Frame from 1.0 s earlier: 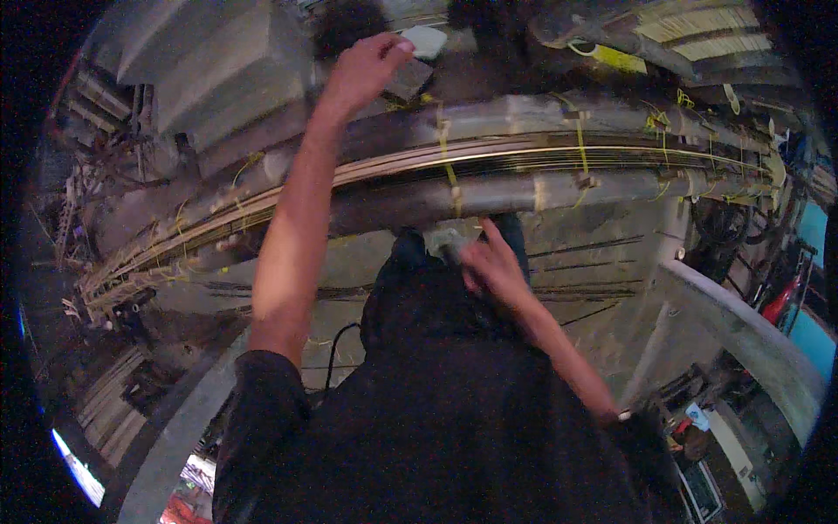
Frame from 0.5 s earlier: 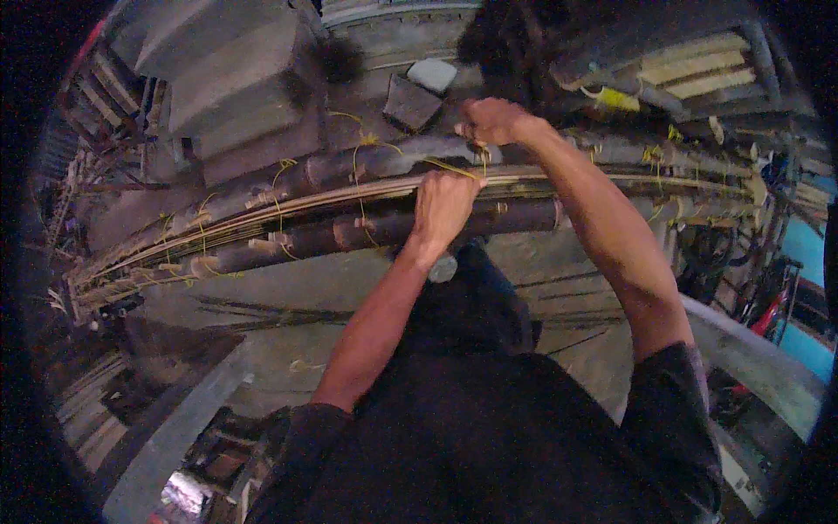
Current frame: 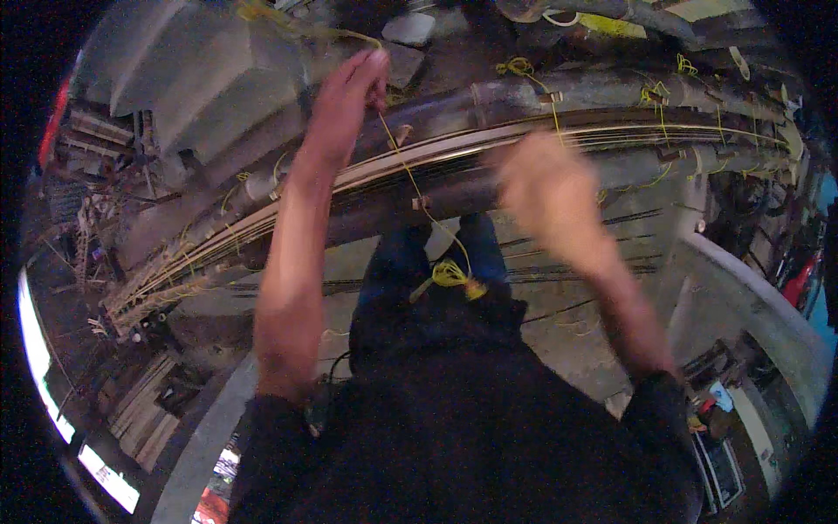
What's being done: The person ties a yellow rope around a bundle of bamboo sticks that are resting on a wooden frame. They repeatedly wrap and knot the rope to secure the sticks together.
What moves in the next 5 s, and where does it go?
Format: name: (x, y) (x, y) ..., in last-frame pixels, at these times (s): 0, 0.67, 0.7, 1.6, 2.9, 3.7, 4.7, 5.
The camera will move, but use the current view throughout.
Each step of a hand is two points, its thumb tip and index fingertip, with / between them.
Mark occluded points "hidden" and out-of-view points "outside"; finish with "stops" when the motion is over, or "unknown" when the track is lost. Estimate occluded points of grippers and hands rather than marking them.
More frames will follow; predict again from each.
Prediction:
yellow rope with bundled ends: (406, 168) (467, 160) (467, 160) (314, 204) (249, 240) (246, 243) (232, 249) (232, 249)
yellow rope with bundled ends: (278, 177) (278, 177) (278, 177) (278, 177) (278, 177) (278, 177) (278, 177) (247, 246)
left hand: (379, 58)/(390, 83) (247, 157)/(262, 147) (241, 166)/(254, 156) (326, 204)/(323, 198) (267, 232)/(270, 225) (221, 165)/(236, 177) (147, 247)/(153, 236) (179, 258)/(183, 242)
right hand: (495, 185)/(486, 163) (558, 194)/(550, 167) (508, 234)/(500, 200) (281, 238)/(266, 221) (185, 289)/(180, 275) (270, 271)/(253, 260) (242, 281)/(252, 260) (211, 303)/(213, 296)

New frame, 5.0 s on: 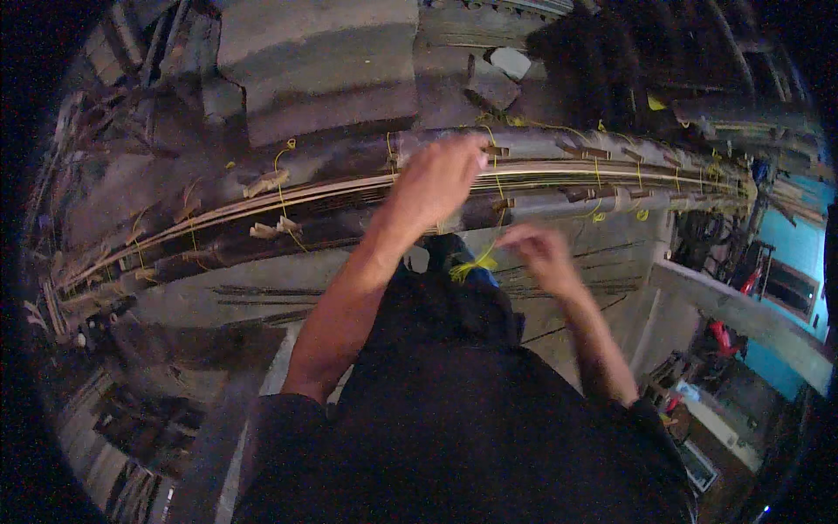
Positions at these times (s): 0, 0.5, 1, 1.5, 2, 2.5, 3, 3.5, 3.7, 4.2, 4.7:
yellow rope with bundled ends: (499, 190) (493, 192) (478, 144) (483, 172) (496, 202) stops
yellow rope with bundled ends: (392, 164) (392, 164) (392, 164) (392, 164) (392, 164) (318, 193) (404, 196) (400, 185) (400, 185) (400, 185) (385, 132)
left hand: (478, 157)/(475, 141) (480, 181)/(479, 165) (482, 166)/(468, 165) (473, 85)/(464, 103) (289, 135)/(296, 126) (394, 179)/(388, 172) (397, 178)/(399, 181) (357, 91)/(353, 102) (289, 123)/(300, 126) (275, 171)/(290, 170) (340, 73)/(337, 70)
right hand: (512, 237)/(503, 230) (509, 241)/(504, 241) (483, 113)/(468, 104) (590, 160)/(586, 153) (527, 269)/(523, 246) (317, 156)/(318, 128) (383, 283)/(368, 274) (479, 177)/(479, 170) (497, 163)/(504, 164) (501, 157)/(506, 148) (365, 318)/(361, 300)

